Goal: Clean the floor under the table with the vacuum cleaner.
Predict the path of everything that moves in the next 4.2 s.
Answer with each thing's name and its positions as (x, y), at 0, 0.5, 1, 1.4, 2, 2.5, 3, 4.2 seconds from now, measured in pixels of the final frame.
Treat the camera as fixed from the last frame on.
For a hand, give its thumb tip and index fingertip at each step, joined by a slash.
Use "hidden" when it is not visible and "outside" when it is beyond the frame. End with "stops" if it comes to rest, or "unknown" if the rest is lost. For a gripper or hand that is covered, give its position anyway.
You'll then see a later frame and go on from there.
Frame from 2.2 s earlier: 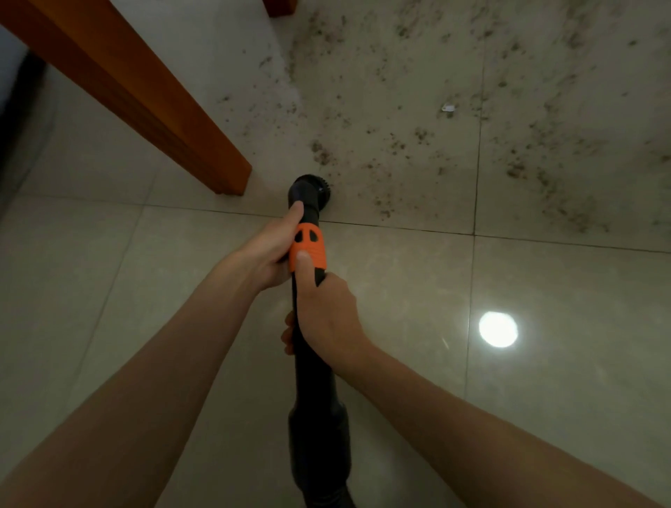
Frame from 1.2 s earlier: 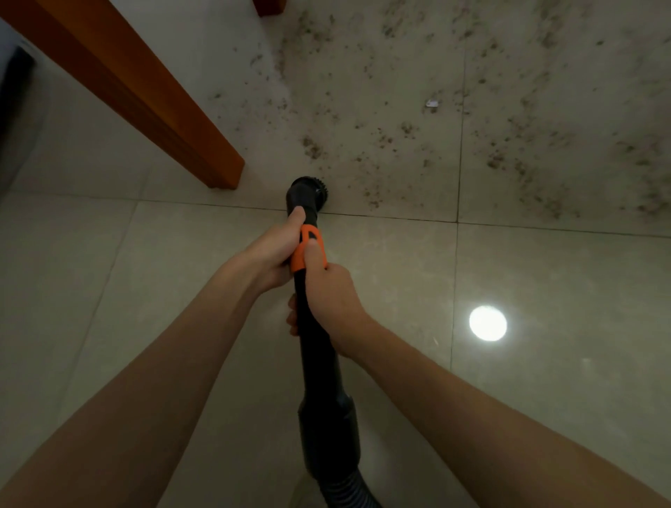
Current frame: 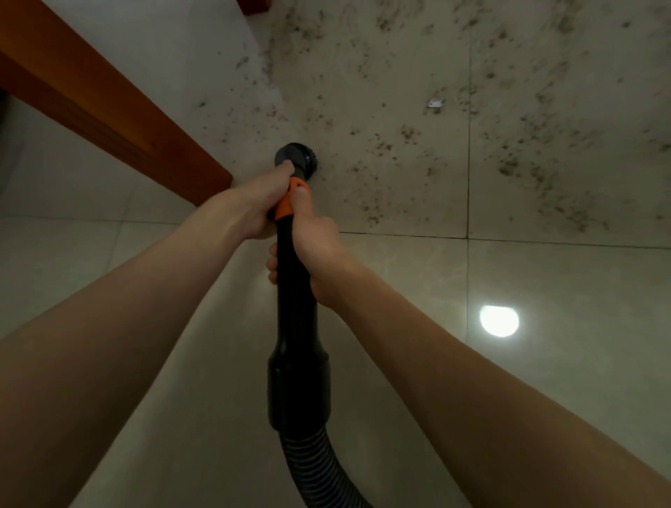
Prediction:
black and orange vacuum wand with hose: (296, 299) (303, 295) (289, 296) (289, 335) (301, 378) (322, 396) (336, 378) (327, 270)
left hand: (296, 164)/(310, 189) (315, 172)/(325, 197) (321, 174)/(327, 205) (327, 198)/(335, 231) (339, 228)/(344, 257) (375, 238)/(378, 269) (388, 221)/(392, 252) (337, 145)/(351, 171)
right hand: (291, 187)/(263, 234) (318, 182)/(282, 226) (320, 182)/(275, 220) (329, 217)/(279, 258) (324, 270)/(288, 298) (359, 280)/(306, 325) (383, 259)/(329, 298) (339, 160)/(307, 210)

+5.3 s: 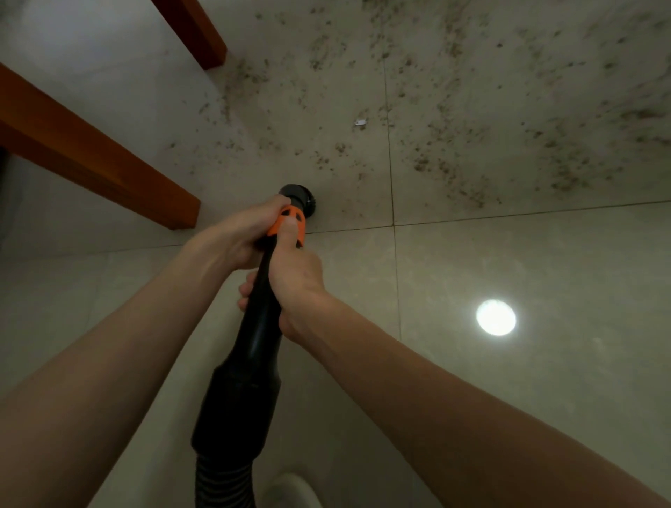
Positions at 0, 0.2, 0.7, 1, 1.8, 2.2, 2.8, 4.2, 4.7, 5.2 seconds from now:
black and orange vacuum wand with hose: (261, 319) (259, 340) (285, 344) (304, 332) (292, 282) (298, 258) (296, 271) (319, 248) (317, 256) (279, 320)
left hand: (297, 202)/(298, 226) (299, 216)/(299, 241) (331, 223)/(330, 246) (356, 211)/(352, 234) (311, 175)/(313, 190) (313, 154)/(314, 168) (316, 162)/(320, 179) (339, 144)/(340, 157) (337, 151)/(342, 167) (296, 203)/(305, 229)
right hand: (278, 218)/(250, 258) (279, 232)/(247, 277) (314, 237)/(272, 281) (339, 226)/(293, 265) (302, 186)/(277, 229) (306, 164)/(285, 205) (307, 172)/(281, 211) (334, 152)/(303, 193) (331, 159)/(301, 201) (286, 218)/(257, 262)

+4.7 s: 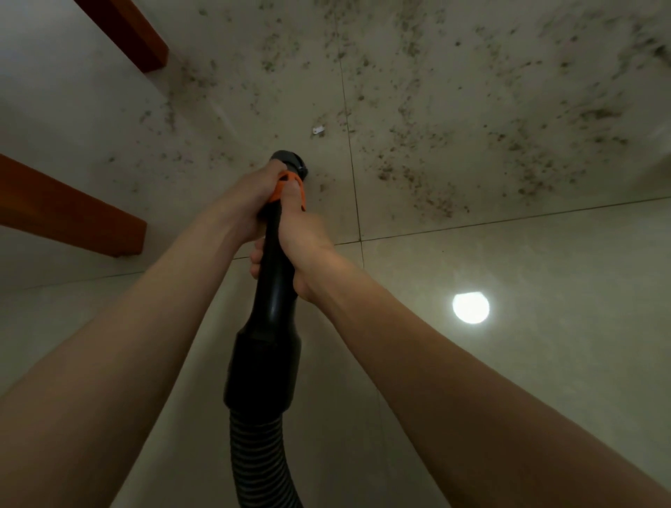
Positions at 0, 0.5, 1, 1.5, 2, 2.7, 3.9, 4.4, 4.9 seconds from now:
black and orange vacuum wand with hose: (275, 288) (233, 369) (246, 413) (296, 389) (304, 353) (311, 292) (538, 383) (651, 388) outside
left hand: (290, 167)/(296, 186) (245, 230)/(257, 261) (267, 262)/(274, 295) (335, 243)/(337, 274) (326, 218)/(335, 246) (321, 169)/(331, 196) (474, 251)/(473, 272) (576, 237)/(573, 261) (558, 198)/(594, 214)
right hand: (281, 180)/(251, 228) (230, 253)/(201, 306) (250, 295)/(218, 341) (319, 271)/(278, 314) (316, 250)/(283, 290) (314, 194)/(285, 245) (510, 291)/(495, 345) (590, 270)/(569, 317) (605, 206)/(602, 264)

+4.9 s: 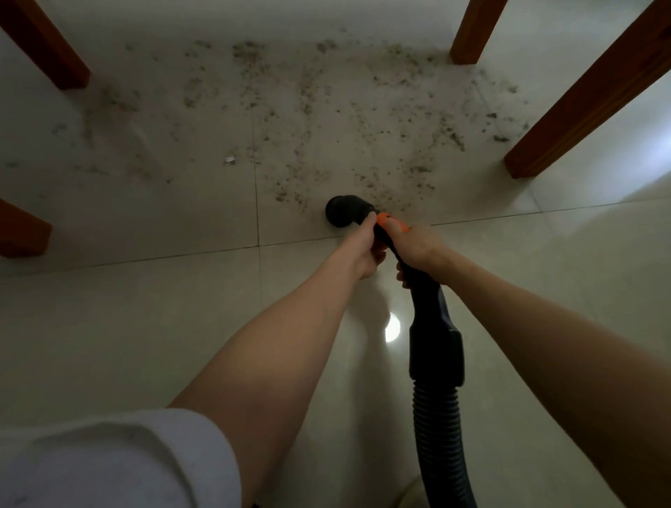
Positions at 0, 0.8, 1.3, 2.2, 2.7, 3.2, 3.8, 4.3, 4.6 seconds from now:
black and orange vacuum wand with hose: (426, 293) (414, 293) (405, 289) (412, 278) (397, 276) (386, 261) (370, 262) (347, 251) (336, 244)
left hand: (373, 215)/(389, 224) (368, 212)/(379, 224) (364, 213)/(372, 224) (368, 203)/(379, 216) (358, 199)/(367, 212) (334, 200)/(347, 208) (319, 198)/(337, 210) (299, 186)/(317, 197) (297, 173)/(316, 186)
right hand: (383, 217)/(391, 252) (372, 225)/(381, 251) (365, 225)/(371, 249) (369, 215)/(377, 241) (357, 210)/(367, 239) (337, 206)/(345, 235) (321, 204)/(332, 232) (302, 191)/(312, 218) (298, 182)/(308, 204)

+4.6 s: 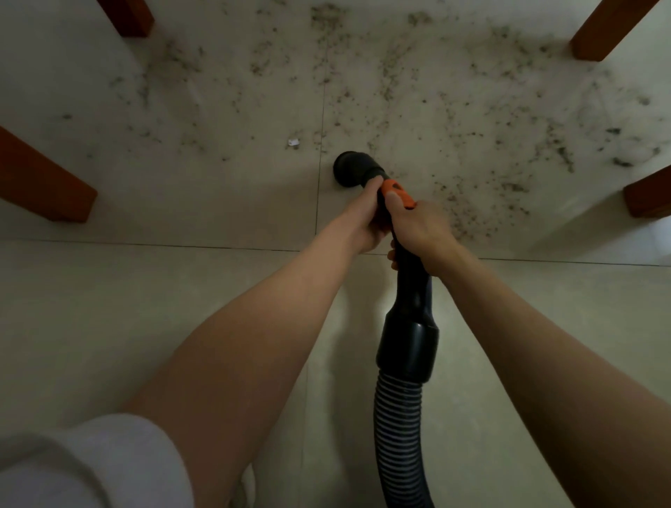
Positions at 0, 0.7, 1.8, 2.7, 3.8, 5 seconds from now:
black and orange vacuum wand with hose: (412, 272) (399, 253) (402, 330) (551, 396) (553, 370) (608, 365)
left hand: (379, 179)/(396, 195) (333, 180)/(348, 191) (333, 238)/(356, 251) (522, 278)/(545, 304) (532, 256)/(554, 283) (619, 260)/(617, 288)
right hand: (385, 193)/(389, 221) (336, 185)/(349, 222) (342, 257)/(358, 284) (534, 303)/(530, 325) (556, 279)/(552, 308) (633, 276)/(620, 311)

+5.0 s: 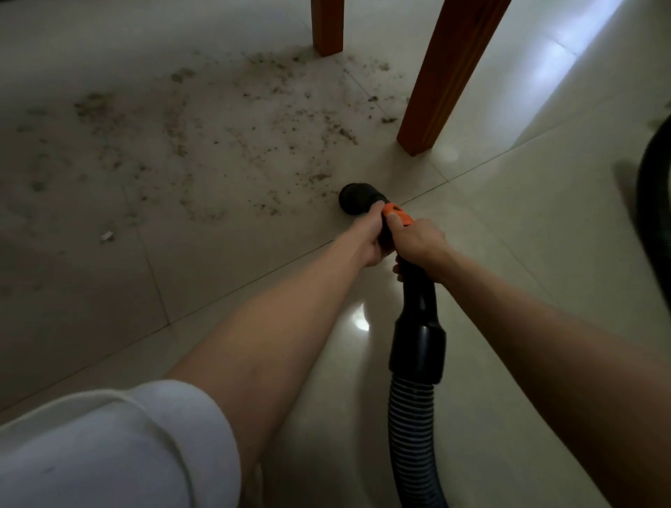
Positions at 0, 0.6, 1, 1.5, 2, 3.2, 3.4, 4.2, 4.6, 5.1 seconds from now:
black and orange vacuum wand with hose: (417, 283) (436, 252) (432, 263) (421, 249) (401, 256) (356, 259) (358, 258) (277, 264) (266, 264) (306, 279)
left hand: (386, 202)/(401, 221) (391, 190)/(399, 201) (383, 195)/(400, 210) (384, 184)/(387, 196) (363, 191)/(365, 206) (310, 194)/(321, 202) (313, 191)/(325, 200) (217, 201)/(237, 211) (211, 207)/(229, 215) (259, 210)/(279, 223)
right hand: (387, 213)/(398, 241) (386, 185)/(398, 220) (380, 195)/(390, 229) (377, 185)/(385, 212) (360, 193)/(367, 222) (305, 198)/(317, 226) (309, 196)/(322, 226) (221, 202)/(237, 229) (208, 207)/(220, 239) (255, 209)/(263, 244)

